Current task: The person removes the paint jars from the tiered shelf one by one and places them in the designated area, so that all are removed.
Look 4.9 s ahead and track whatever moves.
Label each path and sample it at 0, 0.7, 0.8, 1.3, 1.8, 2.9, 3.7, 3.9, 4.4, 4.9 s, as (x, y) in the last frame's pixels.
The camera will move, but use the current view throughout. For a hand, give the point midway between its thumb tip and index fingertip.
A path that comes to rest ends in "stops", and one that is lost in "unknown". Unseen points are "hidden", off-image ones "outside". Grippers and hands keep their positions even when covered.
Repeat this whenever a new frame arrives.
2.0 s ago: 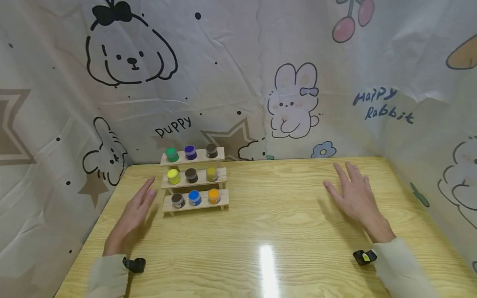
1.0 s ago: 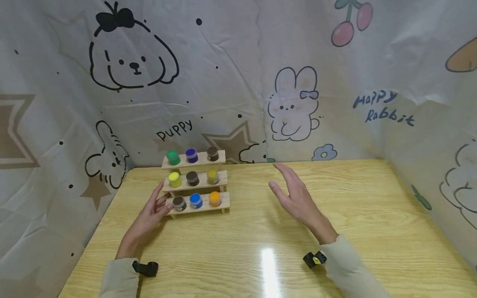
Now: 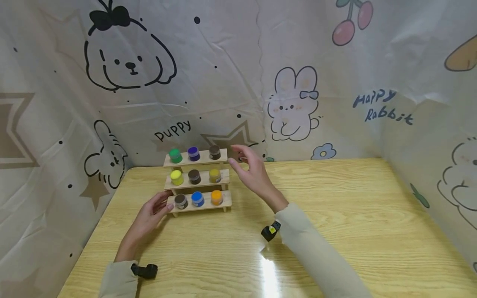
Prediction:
brown paint jar: (215, 152) (215, 152) (215, 152) (215, 153) (219, 152) (255, 167) (257, 174) stops
right hand: (230, 153) (218, 149) (217, 149) (216, 151) (219, 151) (254, 166) (256, 173) (256, 173) (257, 170) (247, 161)

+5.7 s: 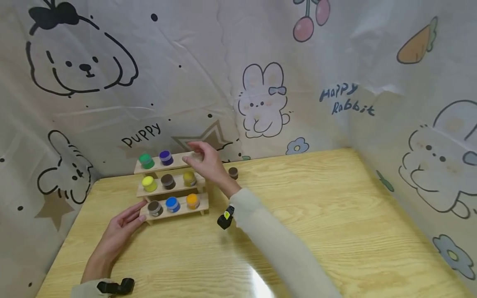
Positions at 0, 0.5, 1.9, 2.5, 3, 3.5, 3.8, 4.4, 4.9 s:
purple paint jar: (166, 157) (166, 157) (188, 155) (224, 163) (243, 161) (253, 168) (252, 171) stops
right hand: (188, 151) (173, 151) (185, 152) (222, 161) (242, 159) (251, 165) stops

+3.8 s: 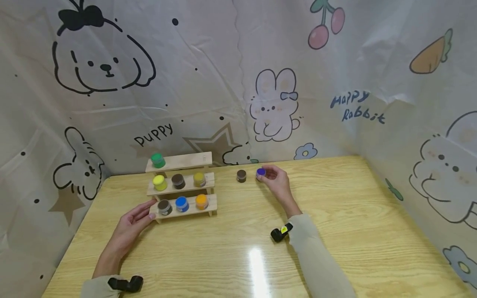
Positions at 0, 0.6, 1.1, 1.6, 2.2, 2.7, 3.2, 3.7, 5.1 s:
green paint jar: (158, 160) (158, 160) (158, 160) (158, 160) (158, 160) (158, 160) (158, 160) (158, 161) (222, 156)
right hand: (259, 172) (259, 173) (261, 172) (253, 163) (208, 154) (175, 153) (160, 156) (159, 158) (222, 154)

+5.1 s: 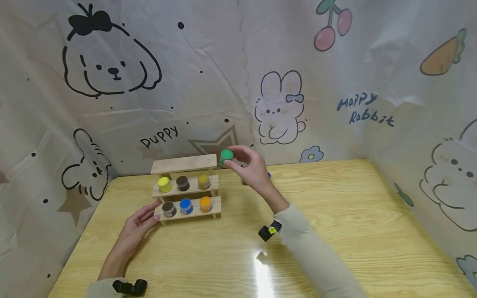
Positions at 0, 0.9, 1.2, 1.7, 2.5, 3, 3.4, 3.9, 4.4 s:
green paint jar: (227, 158) (276, 160) (284, 166) (288, 174) stops
right hand: (227, 156) (276, 160) (284, 164) (287, 171) (288, 171) (276, 166) (259, 171) (229, 177) (207, 177)

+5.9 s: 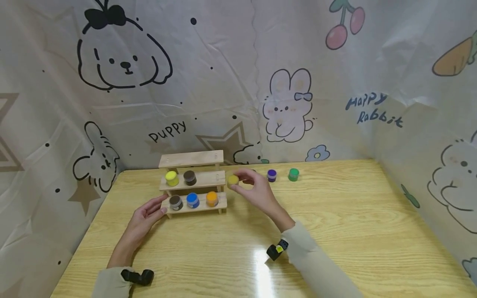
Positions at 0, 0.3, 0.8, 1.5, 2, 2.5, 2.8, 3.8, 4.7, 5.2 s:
ochre paint jar: (233, 181) (242, 186) (251, 190) stops
brown paint jar: (189, 177) (189, 177) (189, 177) (189, 177) (189, 177) (189, 177) (189, 177) (190, 177) (214, 179) (243, 180)
right hand: (232, 179) (242, 184) (251, 188) (253, 190) (250, 182) (225, 177) (211, 176) (190, 175) (214, 177) (243, 178)

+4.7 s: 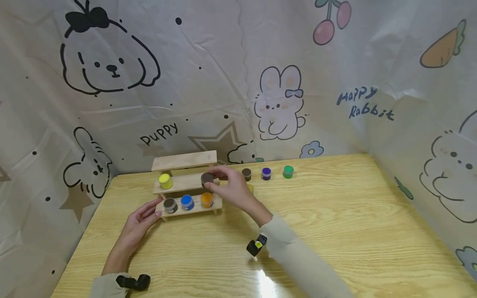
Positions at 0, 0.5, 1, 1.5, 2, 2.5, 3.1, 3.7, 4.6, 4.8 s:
brown paint jar: (207, 180) (237, 180) (260, 182) (269, 186) stops
right hand: (207, 178) (236, 178) (259, 180) (268, 183) (268, 186) (269, 186) (254, 177) (213, 177) (172, 176) (168, 177)

